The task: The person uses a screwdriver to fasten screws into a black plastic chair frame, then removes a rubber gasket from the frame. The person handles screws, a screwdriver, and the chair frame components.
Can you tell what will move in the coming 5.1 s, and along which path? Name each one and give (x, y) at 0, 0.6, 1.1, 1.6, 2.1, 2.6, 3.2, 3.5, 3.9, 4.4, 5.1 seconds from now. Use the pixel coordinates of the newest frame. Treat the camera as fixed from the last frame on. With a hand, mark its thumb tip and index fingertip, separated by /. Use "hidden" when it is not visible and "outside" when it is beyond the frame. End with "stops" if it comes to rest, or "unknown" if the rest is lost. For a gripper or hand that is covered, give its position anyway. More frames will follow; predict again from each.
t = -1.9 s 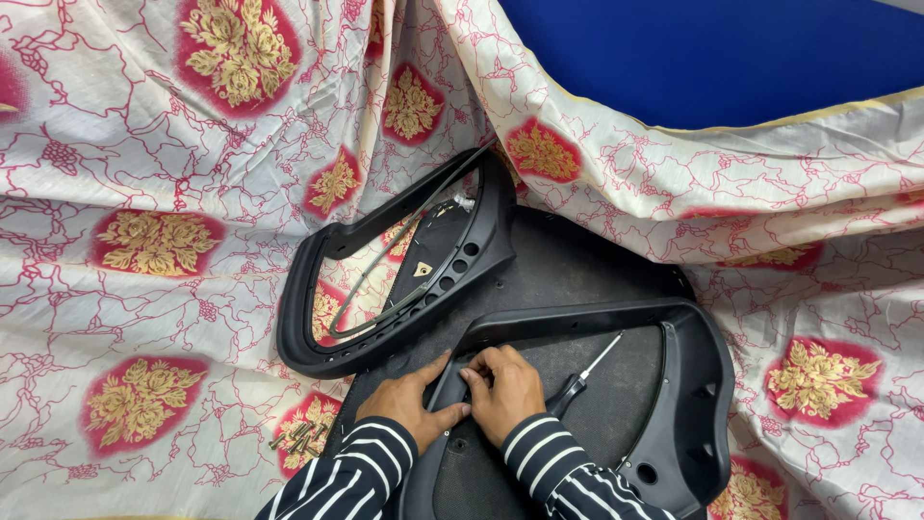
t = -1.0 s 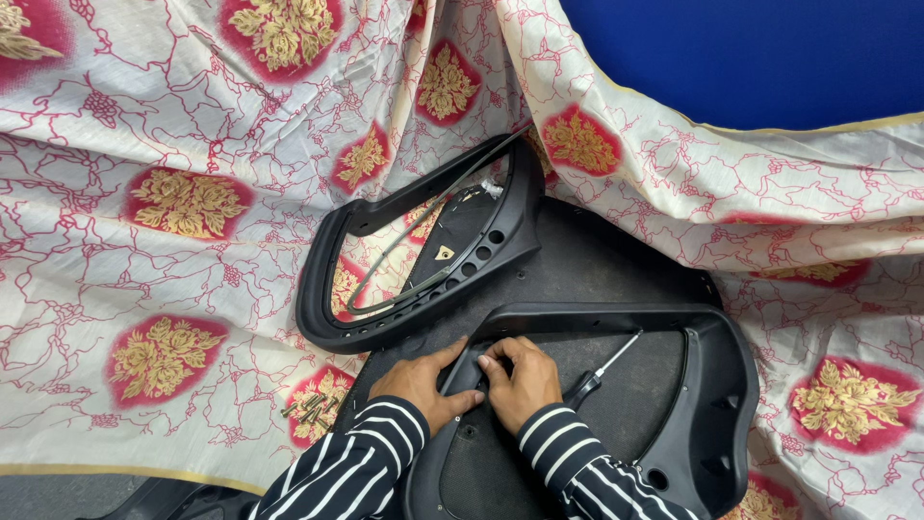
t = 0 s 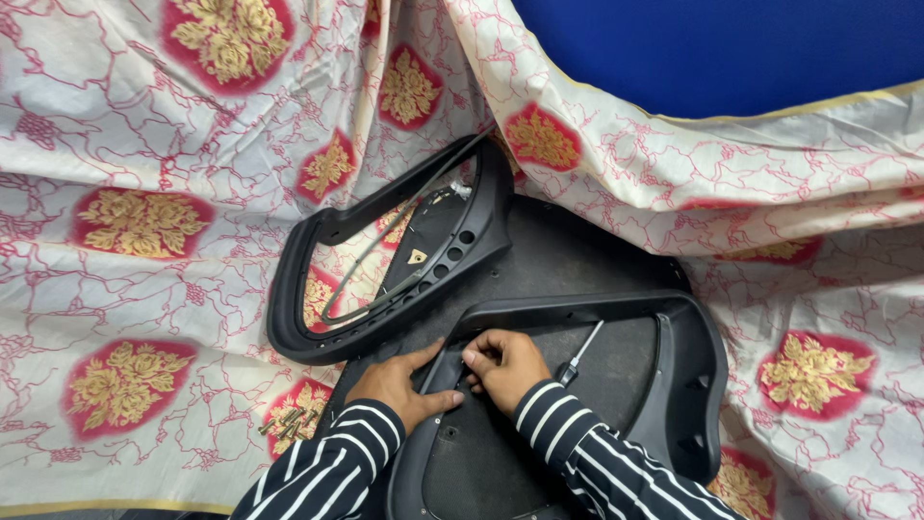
right hand: (463, 351)/(462, 354) (472, 346)/(481, 343) (473, 350)/(483, 347) (472, 350)/(474, 346) (469, 354)/(472, 349) (475, 352)/(477, 350) (472, 360)/(473, 356) stops

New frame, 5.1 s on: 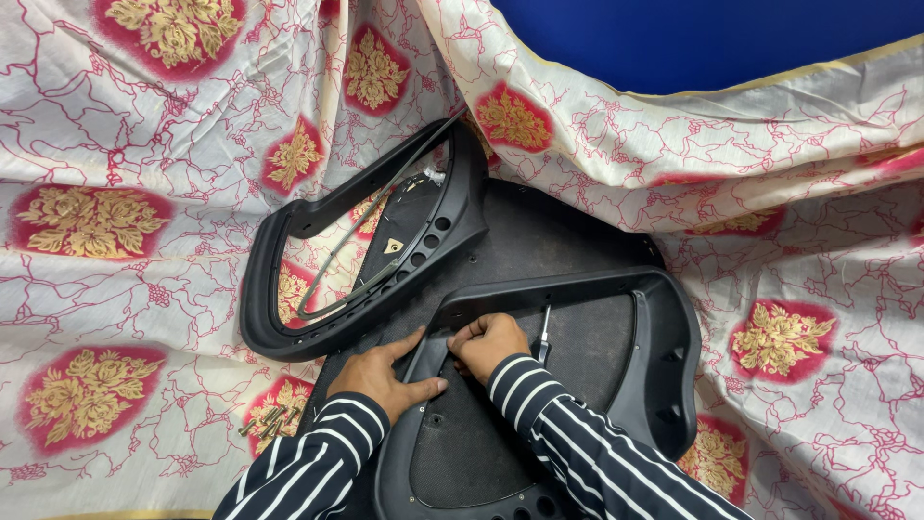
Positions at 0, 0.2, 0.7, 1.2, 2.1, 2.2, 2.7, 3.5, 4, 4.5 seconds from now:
black plastic chair armrest frame: (549, 290) (549, 290) (546, 297) (533, 301) stops
black-handled screwdriver: (543, 344) (543, 344) (543, 344) (543, 392) (537, 405) (536, 403) (528, 386) (521, 371) stops
left hand: (446, 387)/(418, 331) (444, 389)/(417, 331) (443, 387)/(413, 340) (444, 332)/(411, 318) (428, 353)/(408, 379) (426, 351)/(402, 376) (421, 365)/(421, 371) (421, 365)/(428, 365) (426, 356)/(428, 368) (430, 362)/(428, 368)
right hand: (452, 340)/(457, 342) (452, 338)/(459, 341) (503, 373)/(549, 340) (514, 418)/(546, 373) (511, 429)/(537, 381) (510, 427)/(537, 377) (506, 424)/(527, 371) (403, 395)/(407, 393) (424, 377)/(423, 376) (425, 378)/(424, 376)

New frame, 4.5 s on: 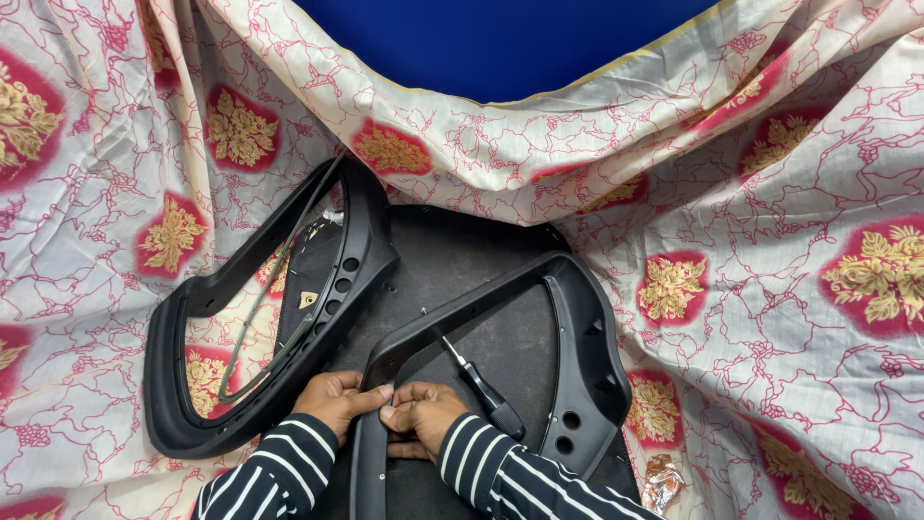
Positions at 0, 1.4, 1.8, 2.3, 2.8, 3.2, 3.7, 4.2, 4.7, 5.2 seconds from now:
black-handled screwdriver: (478, 381) (478, 381) (478, 381) (478, 381) (478, 381) (478, 381) (492, 389) (516, 433) (426, 482) (392, 486)
left hand: (384, 389)/(385, 395) (382, 410)/(379, 409) (381, 410)/(384, 403) (380, 411)/(386, 402) (379, 411)/(385, 402) (378, 408)/(382, 404) (382, 404)/(381, 407) (381, 409)/(379, 412) (378, 411)/(375, 413) (380, 411)/(368, 416)
right hand: (384, 407)/(382, 405) (397, 394)/(402, 389) (396, 391)/(405, 389) (394, 393)/(402, 387) (394, 393)/(400, 386) (406, 393)/(413, 387) (486, 401)/(505, 376) (517, 376)/(532, 348) (460, 397)/(470, 364) (450, 399)/(460, 367)

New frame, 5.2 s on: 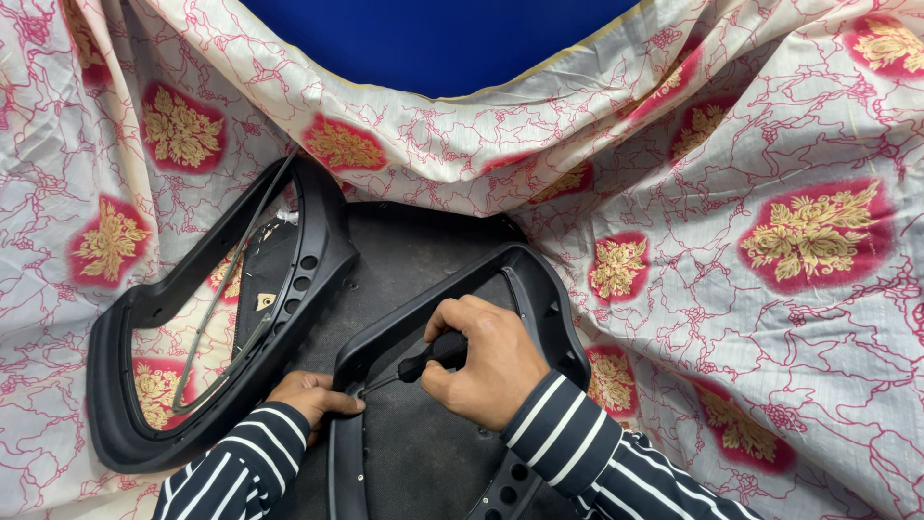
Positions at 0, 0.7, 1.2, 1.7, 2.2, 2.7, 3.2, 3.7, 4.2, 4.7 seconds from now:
black plastic chair armrest frame: (427, 299) (427, 297) (429, 298) (430, 300) (428, 299) (436, 292) (442, 287) stops
black-handled screwdriver: (419, 365) (404, 362) (391, 368) (390, 380) (378, 377) (366, 357) (343, 381) (337, 363) (306, 393) (327, 377)
left hand: (356, 403)/(344, 409) (356, 400)/(357, 397) (358, 396)/(356, 397) (358, 397)/(357, 396) (361, 398)/(361, 395) (359, 402)/(361, 393) (358, 401)/(360, 397) stops
right hand: (431, 369)/(438, 341) (427, 364)/(441, 337) (418, 369)/(441, 345) (422, 386)/(439, 358) (415, 387)/(429, 361) (363, 376)/(394, 345) (357, 339)/(362, 322) (346, 359)/(390, 337) (373, 373)/(338, 353) (347, 384)/(382, 338)

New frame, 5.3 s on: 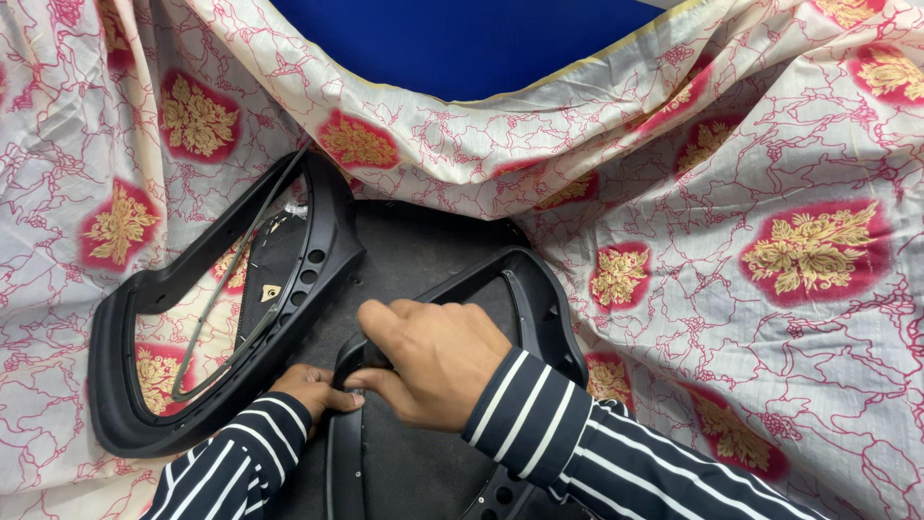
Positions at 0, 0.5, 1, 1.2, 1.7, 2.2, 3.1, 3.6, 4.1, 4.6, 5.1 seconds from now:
black plastic chair armrest frame: (445, 290) (445, 291) (448, 288) (445, 287) (443, 288) (443, 288) (454, 281) (470, 274) (420, 296) (433, 287) (431, 293)
black-handled screwdriver: (375, 355) (369, 355) (378, 347) (382, 346) (373, 357) (385, 346) (373, 346) (385, 355) (445, 356) (461, 339) (461, 339)
left hand: (357, 399)/(359, 393) (361, 399)/(358, 396) (359, 398)/(354, 398) (359, 397)/(356, 397) (352, 399)/(352, 396) (353, 401)/(352, 397) (353, 403)/(352, 397) (351, 402)/(351, 395) (347, 379)/(348, 386) (351, 367)/(334, 366) (358, 366)/(340, 367)
right hand: (362, 380)/(384, 328) (365, 382)/(328, 327) (363, 376)/(369, 309) (365, 367)/(400, 325) (362, 371)/(412, 334) (368, 363)/(410, 327) (357, 347)/(400, 325) (374, 320)/(419, 318) (468, 387)/(470, 344) (379, 389)/(368, 371) (375, 374)/(352, 380)

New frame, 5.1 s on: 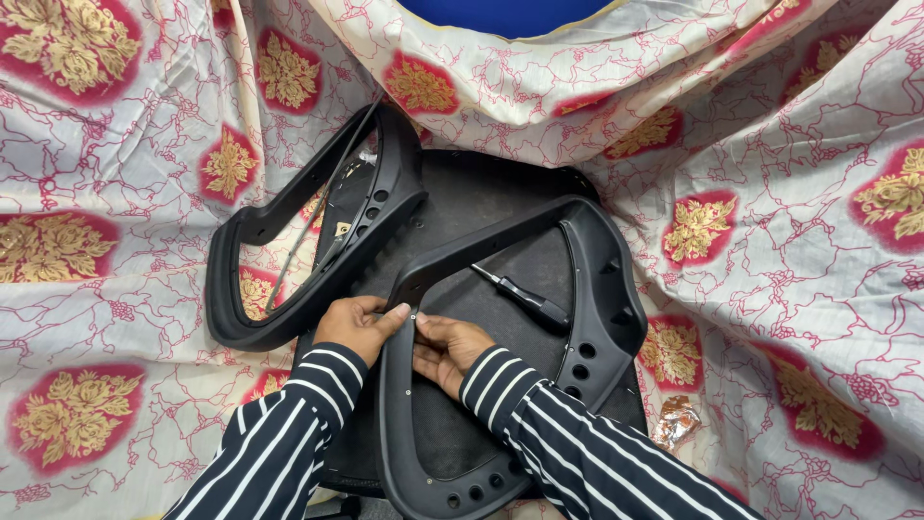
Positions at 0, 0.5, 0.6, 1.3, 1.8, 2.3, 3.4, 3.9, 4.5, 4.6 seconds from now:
black plastic chair armrest frame: (482, 244) (489, 252) (489, 250) (488, 253) (482, 255) (486, 262) (478, 262) stops
black-handled screwdriver: (517, 293) (517, 293) (517, 293) (517, 293) (517, 293) (505, 289) (445, 302) (445, 307) (439, 306) (435, 305)
left hand: (406, 308)/(394, 309) (428, 313)/(404, 322) (431, 316)/(407, 328) (425, 329)/(396, 318) (406, 352)/(408, 353) (406, 350)/(411, 343) stops
right hand: (422, 317)/(403, 322) (407, 339)/(398, 347) (407, 341)/(399, 349) (409, 340)/(408, 348) (401, 359)/(407, 365) (509, 310)/(523, 267) (437, 283)/(447, 264) (438, 290)/(446, 269) (431, 293)/(437, 269) (426, 292)/(430, 267)

